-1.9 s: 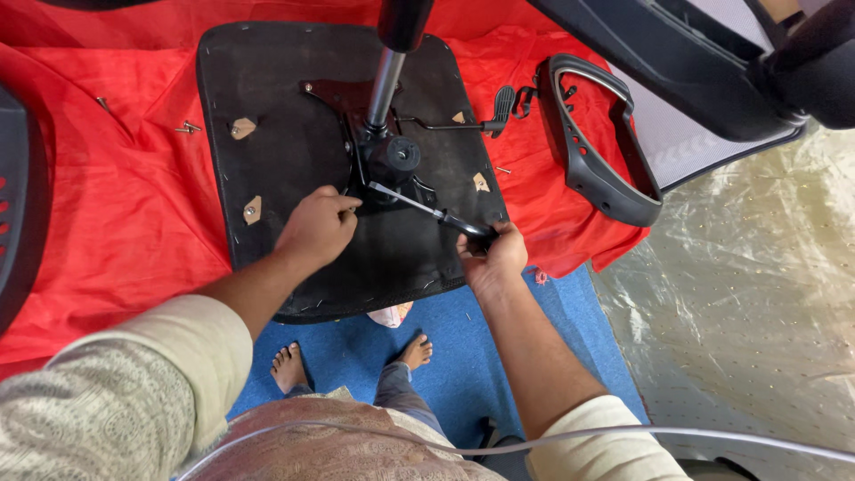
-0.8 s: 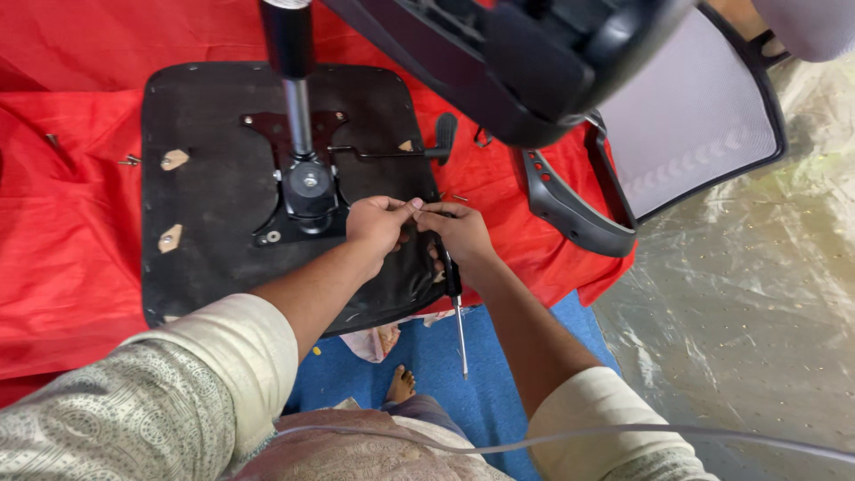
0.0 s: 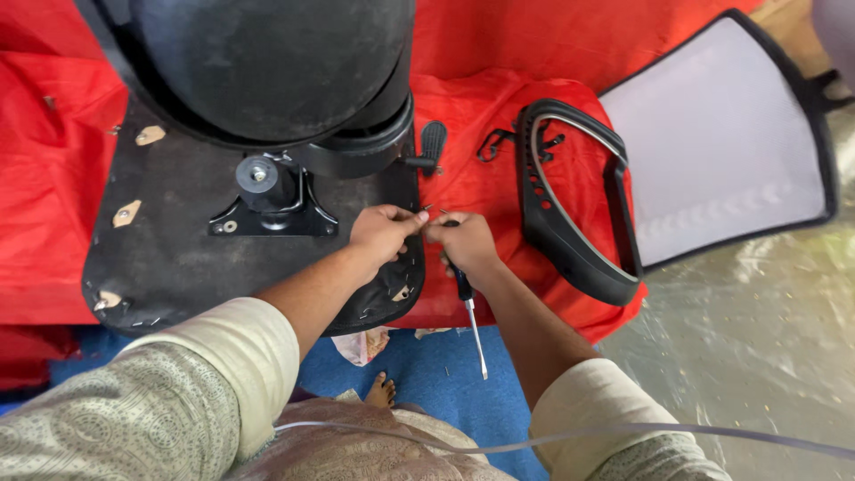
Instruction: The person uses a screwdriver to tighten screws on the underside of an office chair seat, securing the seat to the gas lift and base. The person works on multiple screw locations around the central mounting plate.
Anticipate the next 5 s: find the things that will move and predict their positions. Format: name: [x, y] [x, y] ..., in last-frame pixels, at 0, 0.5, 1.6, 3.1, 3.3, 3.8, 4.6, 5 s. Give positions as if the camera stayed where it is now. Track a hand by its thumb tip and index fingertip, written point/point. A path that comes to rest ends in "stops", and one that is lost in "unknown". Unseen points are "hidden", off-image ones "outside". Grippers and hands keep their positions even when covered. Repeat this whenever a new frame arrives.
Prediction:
black-handled screwdriver: [468, 299] [462, 271] [390, 238] [140, 223] [112, 228] [59, 232] outside outside
small metal screw: [101, 303] [101, 303] [101, 303] [101, 303] [101, 303] [101, 303] [73, 284] [67, 289]
left hand: [425, 216]/[417, 226] [387, 251]/[376, 229] [375, 235]/[371, 250] [128, 270]/[116, 272] [120, 265]/[113, 258] [114, 272]/[126, 264] [118, 280]/[129, 270] [113, 281]/[129, 270]
right hand: [428, 230]/[431, 233] [436, 215]/[438, 220] [402, 174]/[399, 173] [156, 180]/[180, 183] [126, 190]/[149, 180] [57, 201]/[79, 172] outside outside

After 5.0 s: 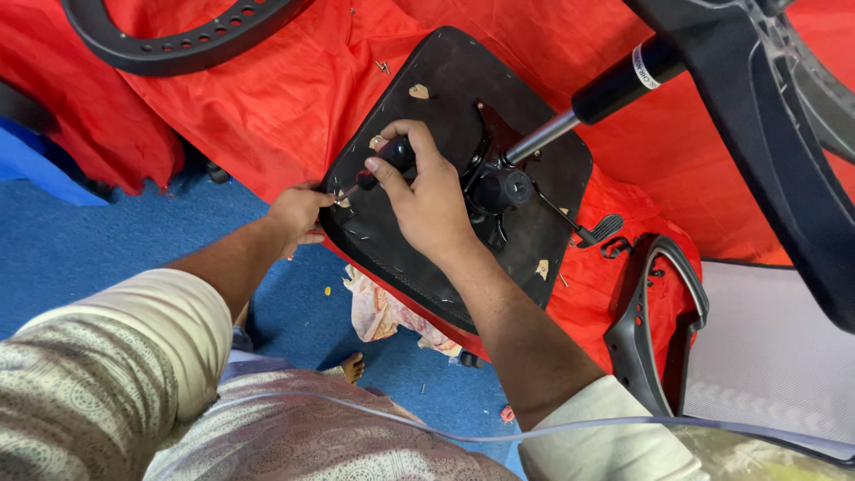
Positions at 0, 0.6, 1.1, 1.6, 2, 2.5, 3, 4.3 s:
black-handled screwdriver: [371, 176] [371, 172] [374, 168] [375, 167] [373, 161] [363, 161] [364, 153] [333, 158]
small metal screw: [339, 199] [341, 199] [346, 200] [343, 201] [336, 201] [325, 199] [322, 197] hidden
right hand: [371, 160]/[385, 137] [368, 161]/[378, 138] [363, 160]/[382, 140] [376, 163]/[386, 141] [351, 154]/[366, 134] [345, 167]/[355, 131] [339, 165]/[371, 108] [309, 163]/[327, 123]

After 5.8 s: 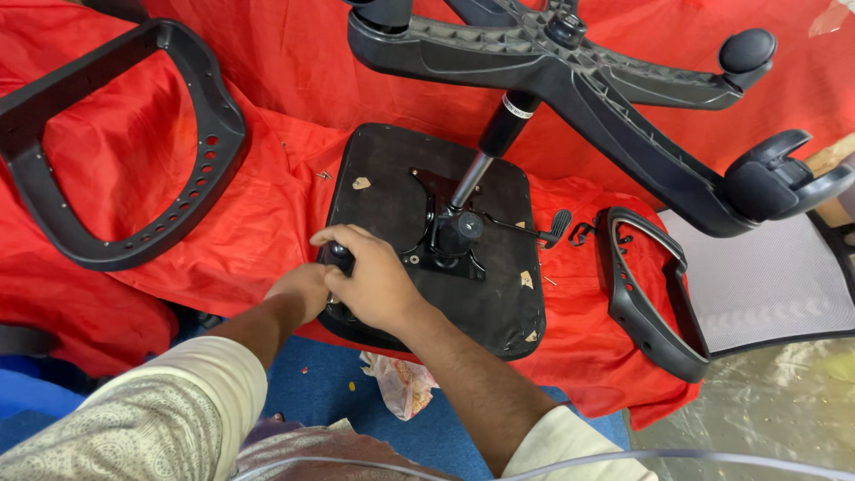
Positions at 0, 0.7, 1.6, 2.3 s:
right hand: [328, 273]/[316, 242] [326, 265]/[315, 241] [301, 261]/[313, 227] [315, 246]/[332, 228]

